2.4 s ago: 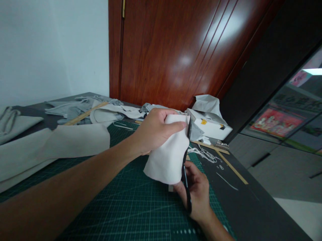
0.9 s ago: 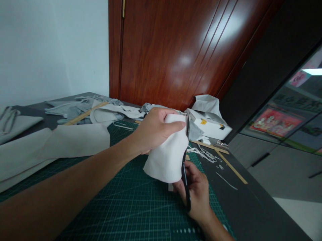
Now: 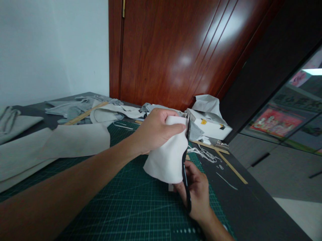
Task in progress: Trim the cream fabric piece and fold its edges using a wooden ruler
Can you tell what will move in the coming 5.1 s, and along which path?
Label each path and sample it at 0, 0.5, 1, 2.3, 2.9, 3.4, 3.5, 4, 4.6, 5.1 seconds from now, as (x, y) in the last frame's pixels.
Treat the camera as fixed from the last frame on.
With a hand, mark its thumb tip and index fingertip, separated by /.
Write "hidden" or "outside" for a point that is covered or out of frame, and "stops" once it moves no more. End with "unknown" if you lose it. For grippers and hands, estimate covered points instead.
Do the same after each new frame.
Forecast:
small cream fabric piece: (168, 154) (167, 154) (169, 148) (159, 157) (153, 162) (152, 162) (152, 162) (162, 145) (174, 118) (172, 113)
black tailor scissors: (184, 161) (183, 161) (184, 160) (194, 154) (192, 154) (191, 154) (191, 155) (186, 154) (189, 154) (180, 159)
left hand: (186, 128)/(181, 132) (186, 128)/(182, 132) (186, 121)/(182, 125) (165, 139)/(162, 141) (151, 156)/(150, 153) (164, 152)/(160, 151) (164, 160)/(160, 154) (163, 134)/(159, 138) (179, 100)/(169, 112) (174, 95)/(167, 107)
right hand: (168, 179)/(173, 168) (168, 178)/(173, 169) (168, 174)/(175, 167) (186, 159)/(187, 156) (183, 159)/(185, 158) (182, 159)/(183, 158) (181, 160)/(182, 159) (175, 164)/(177, 162) (182, 175)/(178, 159) (171, 185)/(171, 161)

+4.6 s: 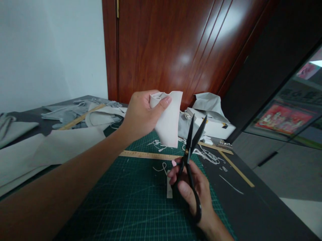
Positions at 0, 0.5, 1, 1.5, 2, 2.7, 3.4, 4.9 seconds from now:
small cream fabric piece: (168, 119) (166, 114) (167, 113) (168, 114) (169, 115) (168, 114) (167, 112) (166, 109)
black tailor scissors: (187, 158) (177, 164) stops
left hand: (172, 100)/(162, 113) (167, 94)/(160, 107) (167, 93)/(158, 109) (168, 93)/(162, 107) (169, 95)/(163, 108) (171, 94)/(161, 110) (170, 92)/(158, 109) (168, 88)/(157, 103)
right hand: (178, 184)/(175, 163) (166, 195)/(168, 166) (166, 193)/(169, 167) (166, 191)/(167, 169) (167, 189)/(168, 169) (166, 187)/(170, 174) (164, 186)/(169, 177) (161, 188)/(167, 178)

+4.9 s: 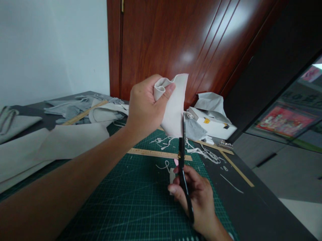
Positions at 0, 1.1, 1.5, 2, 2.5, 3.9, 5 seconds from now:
small cream fabric piece: (174, 107) (175, 108) (179, 113) (184, 123) stops
black tailor scissors: (181, 162) (180, 162) (181, 162) (186, 162) stops
left hand: (177, 85)/(166, 100) (177, 86)/(166, 102) (186, 90)/(172, 106) (187, 102)/(181, 113) (189, 103)/(182, 114) (189, 104)/(182, 116) (187, 103)/(180, 116)
right hand: (166, 184)/(172, 175) (166, 187)/(171, 175) (166, 187)/(172, 171) (170, 188)/(175, 169) (171, 185)/(177, 169) (173, 180)/(178, 172) (173, 178)/(177, 174)

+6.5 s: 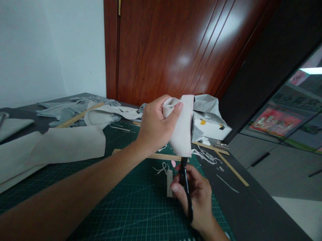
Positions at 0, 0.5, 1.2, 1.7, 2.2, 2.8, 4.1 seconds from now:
small cream fabric piece: (182, 127) (187, 137) (188, 139) stops
black tailor scissors: (184, 164) (188, 169) (190, 171) stops
left hand: (184, 104)/(173, 119) (191, 114)/(186, 124) (191, 118)/(186, 126) (192, 117)/(186, 126) (191, 118)/(186, 127) (193, 121)/(186, 131) (193, 121)/(188, 129)
right hand: (167, 184)/(174, 172) (172, 181)/(178, 169) (176, 180)/(179, 174) stops

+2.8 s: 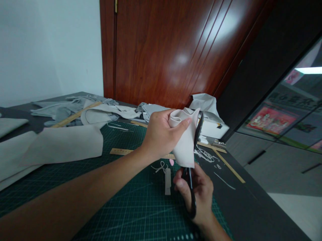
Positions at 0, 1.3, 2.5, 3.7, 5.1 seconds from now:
small cream fabric piece: (186, 139) (185, 139) (185, 139) (186, 135) (166, 183)
black tailor scissors: (188, 170) (188, 169) (188, 170) (195, 163) (190, 154)
left hand: (190, 119)/(184, 129) (190, 119)/(185, 128) (191, 119)/(185, 128) (192, 118)/(186, 122) (175, 176)/(178, 171)
right hand: (171, 179)/(177, 170) (172, 177)/(177, 174) (172, 175)/(177, 173) (179, 172)/(183, 166) (182, 169)/(186, 176)

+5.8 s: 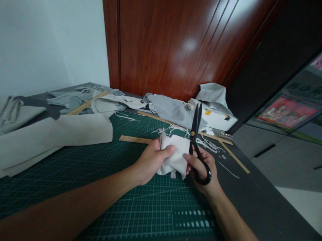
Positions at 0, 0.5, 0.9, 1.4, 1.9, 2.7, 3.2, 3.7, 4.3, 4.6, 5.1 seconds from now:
small cream fabric piece: (175, 156) (183, 134) (178, 94) (172, 92) (169, 90) (176, 99) stops
black tailor scissors: (193, 141) (198, 139) (193, 142) (184, 146) stops
left hand: (182, 147)/(181, 145) (186, 120)/(185, 126) (181, 69)/(177, 79) (172, 69)/(171, 78) (167, 68)/(166, 76) (173, 79)/(174, 84) stops
right hand: (183, 154)/(186, 157) (188, 150)/(187, 149) (178, 160)/(182, 149) (170, 169)/(175, 149) (169, 171)/(174, 151) (172, 169)/(174, 151) stops

